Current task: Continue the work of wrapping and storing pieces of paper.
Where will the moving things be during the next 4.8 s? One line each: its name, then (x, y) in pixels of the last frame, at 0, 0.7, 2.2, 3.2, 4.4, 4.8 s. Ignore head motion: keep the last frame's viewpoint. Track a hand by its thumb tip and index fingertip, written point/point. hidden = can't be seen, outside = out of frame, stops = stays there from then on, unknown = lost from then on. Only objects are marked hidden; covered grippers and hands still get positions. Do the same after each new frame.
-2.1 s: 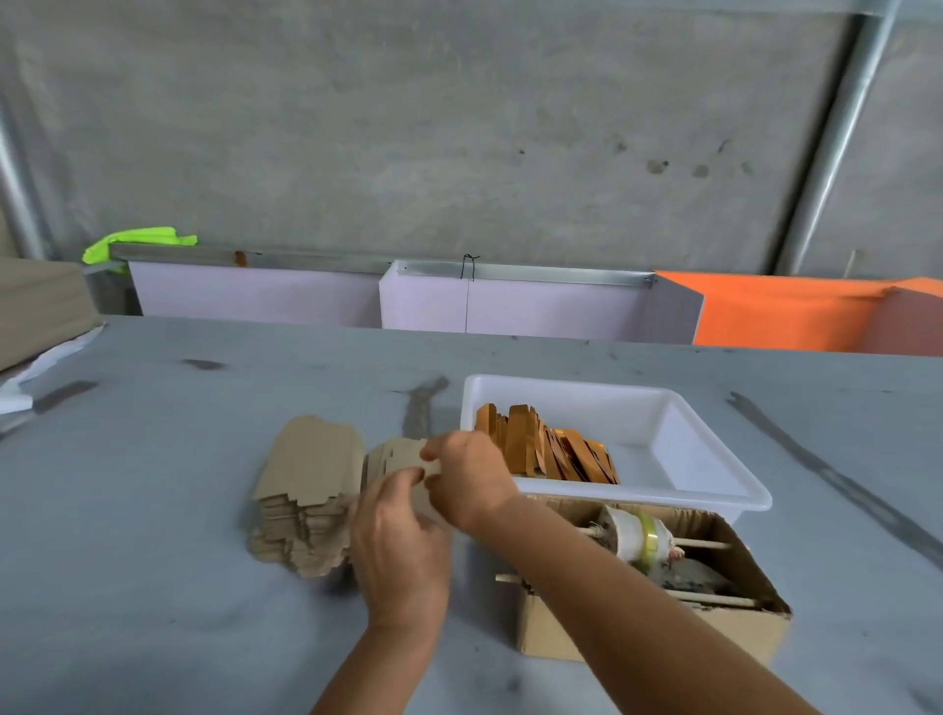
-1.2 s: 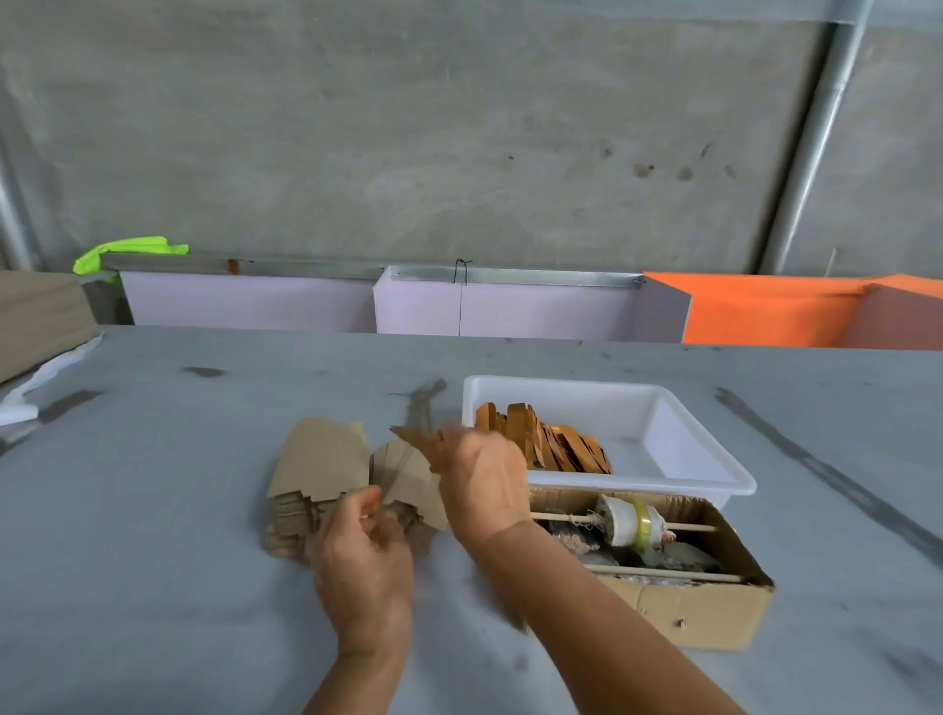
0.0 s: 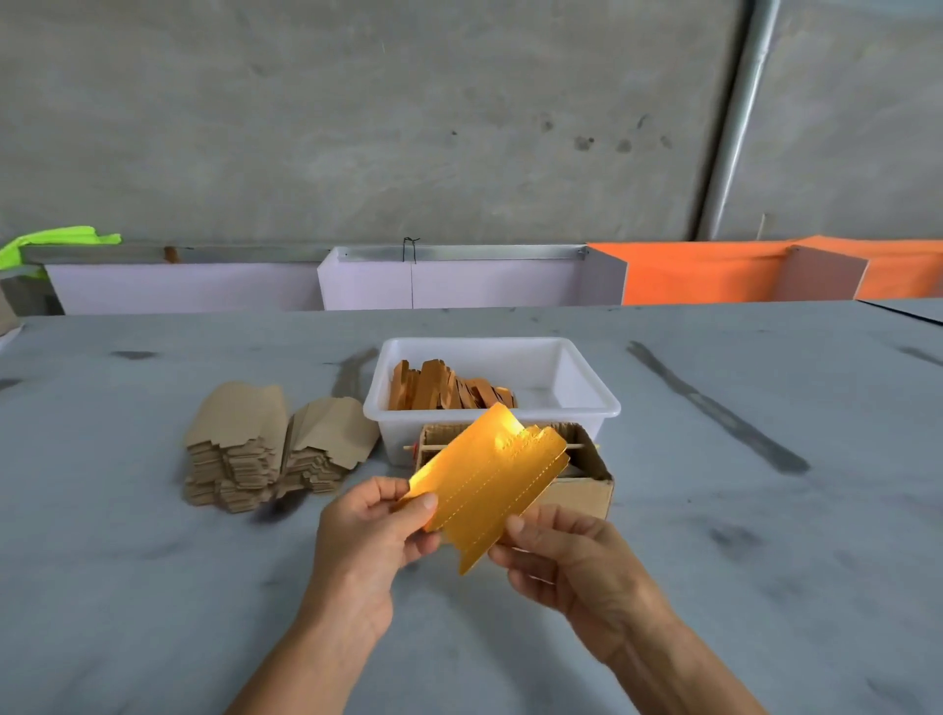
gold foil paper with brown back: (486, 484) (487, 594) (478, 621) (484, 609) (489, 628) (497, 629)
left hand: (433, 501)/(421, 494) (459, 599)/(462, 611) (457, 675)/(466, 699) (462, 600)/(447, 565) (431, 609)/(441, 619) (445, 637)/(463, 623)
right hand: (500, 528)/(505, 529) (537, 597)/(528, 621) (530, 640)/(512, 649) (553, 602)/(527, 600) (553, 612)/(533, 620) (567, 653)/(549, 657)

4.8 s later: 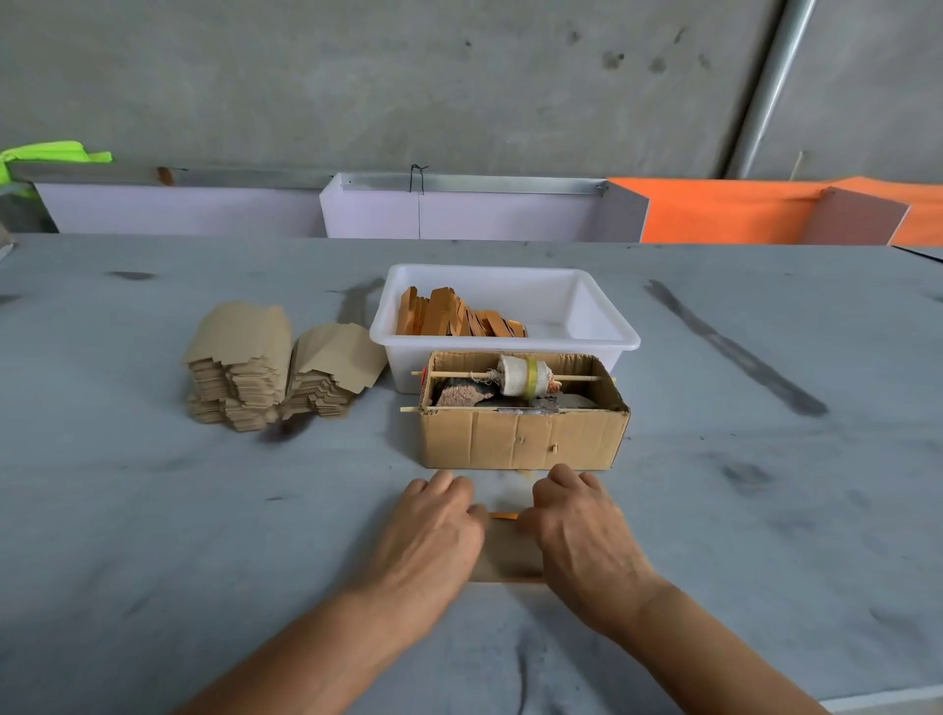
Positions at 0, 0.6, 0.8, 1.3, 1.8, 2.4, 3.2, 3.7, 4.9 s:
gold foil paper with brown back: (504, 547) (497, 546) (499, 546) (492, 502) (500, 476) (522, 469) (508, 454) (506, 450) (505, 464)
left hand: (451, 553)/(470, 541) (433, 528)/(471, 511) (451, 531)/(466, 487) (455, 515)/(457, 504) (452, 470)/(451, 469) (465, 465)/(462, 472) (476, 462)/(473, 473) (480, 464)/(471, 465) (497, 480)/(477, 459)
right hand: (571, 572)/(554, 575) (563, 516)/(524, 509) (554, 518)/(527, 498) (547, 511)/(549, 527) (572, 472)/(565, 473) (579, 469)/(571, 481) (557, 470)/(548, 478) (549, 489)/(561, 489) (540, 486)/(542, 483)

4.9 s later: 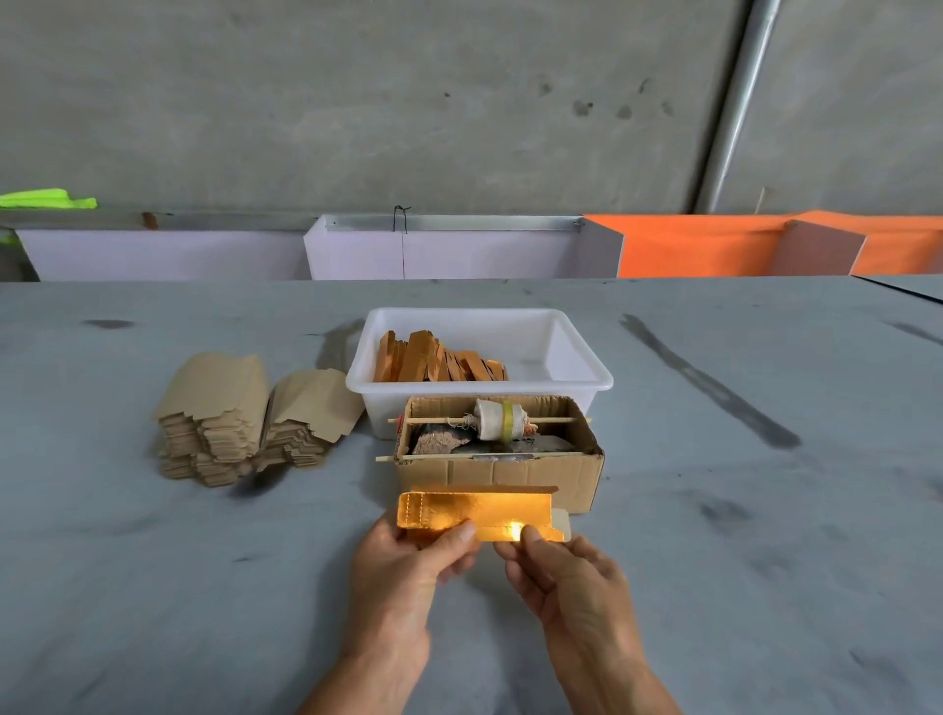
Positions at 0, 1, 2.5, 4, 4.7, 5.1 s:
gold foil paper with brown back: (480, 515) (508, 537) (492, 515) (460, 491) (466, 487) (467, 482)
left hand: (472, 533)/(452, 511) (439, 561)/(475, 539) (468, 552)/(455, 488) (453, 501)/(447, 502) (458, 495)/(453, 494) (456, 489)/(451, 490)
right hand: (516, 536)/(518, 533) (525, 522)/(513, 536) (507, 534)/(514, 534) (509, 440)/(526, 423) (521, 426)/(527, 419) (519, 436)/(529, 414)

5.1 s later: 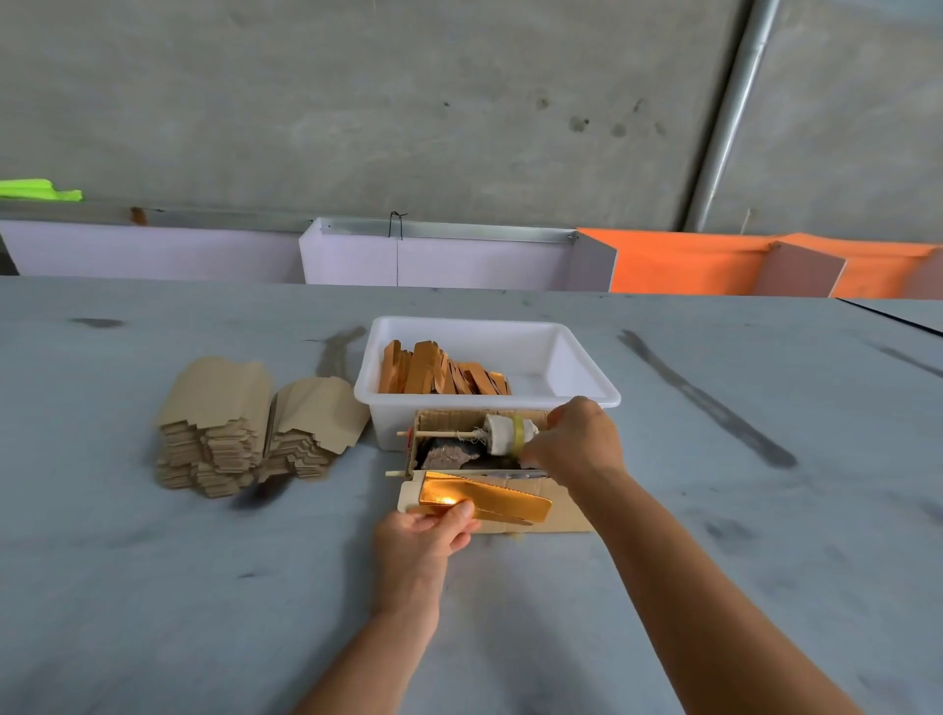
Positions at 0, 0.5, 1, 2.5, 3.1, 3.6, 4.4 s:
gold foil paper with brown back: (479, 498) (479, 498) (481, 500) (471, 514) (469, 518) (463, 529) (481, 530)
left hand: (467, 505)/(462, 505) (468, 503)/(463, 509) (470, 504)/(464, 508) (481, 525)/(481, 526) (480, 528)/(478, 529) (494, 523)/(474, 512) (494, 517)/(478, 517)
right hand: (531, 452)/(541, 430) (529, 467)/(562, 447) (534, 484)/(565, 467) (489, 545)/(494, 536) (486, 543)/(489, 524) (481, 554)/(481, 535) (493, 553)/(547, 504)

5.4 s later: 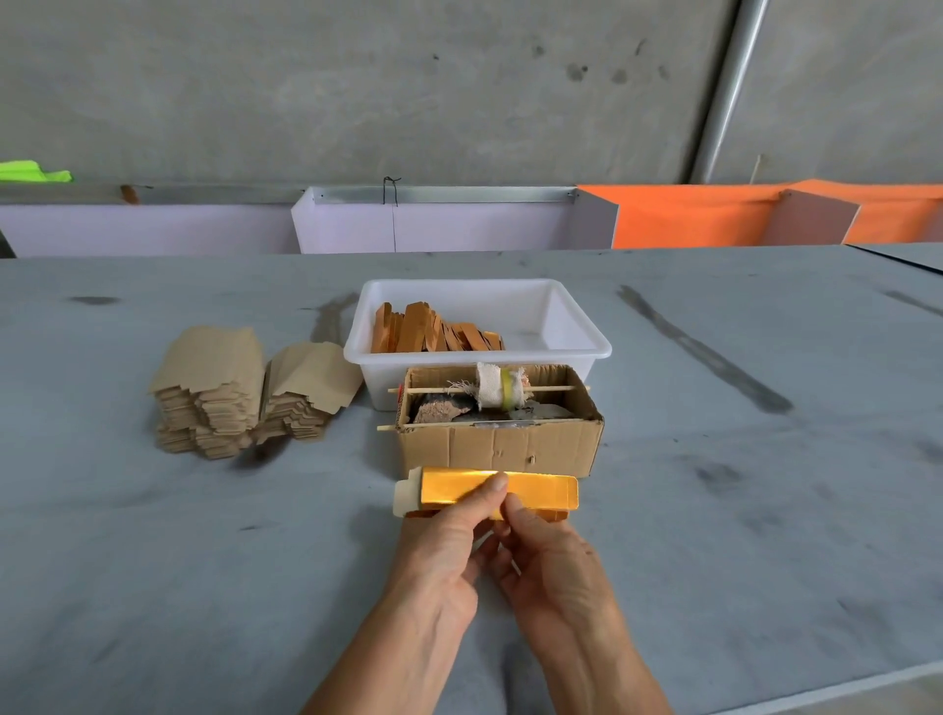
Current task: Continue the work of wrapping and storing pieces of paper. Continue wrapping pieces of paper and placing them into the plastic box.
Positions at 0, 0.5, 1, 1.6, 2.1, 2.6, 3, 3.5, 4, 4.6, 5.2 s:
gold foil paper with brown back: (489, 492) (510, 472) (491, 395) (463, 298) (458, 338) stops
gold foil paper with brown back: (312, 374) (312, 374) (312, 374) (312, 374) (312, 374) (313, 367) (314, 362) (308, 363) (341, 364) (471, 440) (486, 542)
left hand: (510, 479)/(492, 478) (488, 498)/(472, 483) (447, 416)/(447, 411) (425, 318)/(444, 318) (407, 326)/(434, 328) (266, 317)/(287, 287) (251, 353)/(270, 326) (242, 364)/(265, 341) (301, 358)/(295, 324) (429, 406)/(429, 401) (444, 589)/(442, 587)
right hand: (492, 507)/(502, 503) (508, 479)/(532, 486) (491, 384)/(500, 382) (466, 315)/(474, 311) (488, 341)/(486, 337) (304, 360)/(304, 367) (301, 404)/(296, 409) (294, 456)/(294, 437) (348, 328)/(355, 355) (506, 401)/(510, 397) (533, 582)/(531, 590)

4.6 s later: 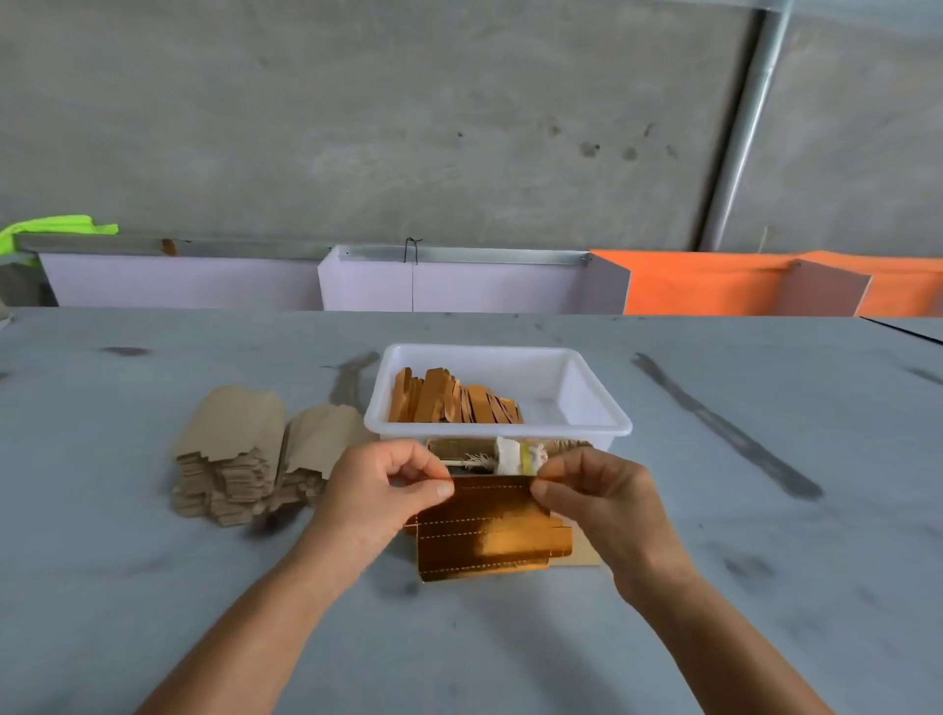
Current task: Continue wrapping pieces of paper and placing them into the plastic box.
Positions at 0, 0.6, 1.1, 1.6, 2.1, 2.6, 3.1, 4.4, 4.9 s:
gold foil paper with brown back: (491, 525) (503, 639) (502, 642) (503, 645) (502, 637) (509, 642) (487, 638) (490, 647) (496, 645)
left hand: (450, 487)/(451, 484) (457, 693)/(455, 691) (462, 646)/(453, 655) (456, 652)/(455, 643) outside (456, 622)/(474, 602) (470, 604)/(465, 585) (420, 627)/(444, 639) (477, 593)/(479, 578)
right hand: (528, 485)/(533, 483) (554, 690)/(552, 701) (553, 664)/(561, 671) (557, 682)/(561, 683) outside (579, 676)/(551, 677) (519, 598)/(507, 567) (548, 629)/(521, 643) (549, 646)/(520, 643)

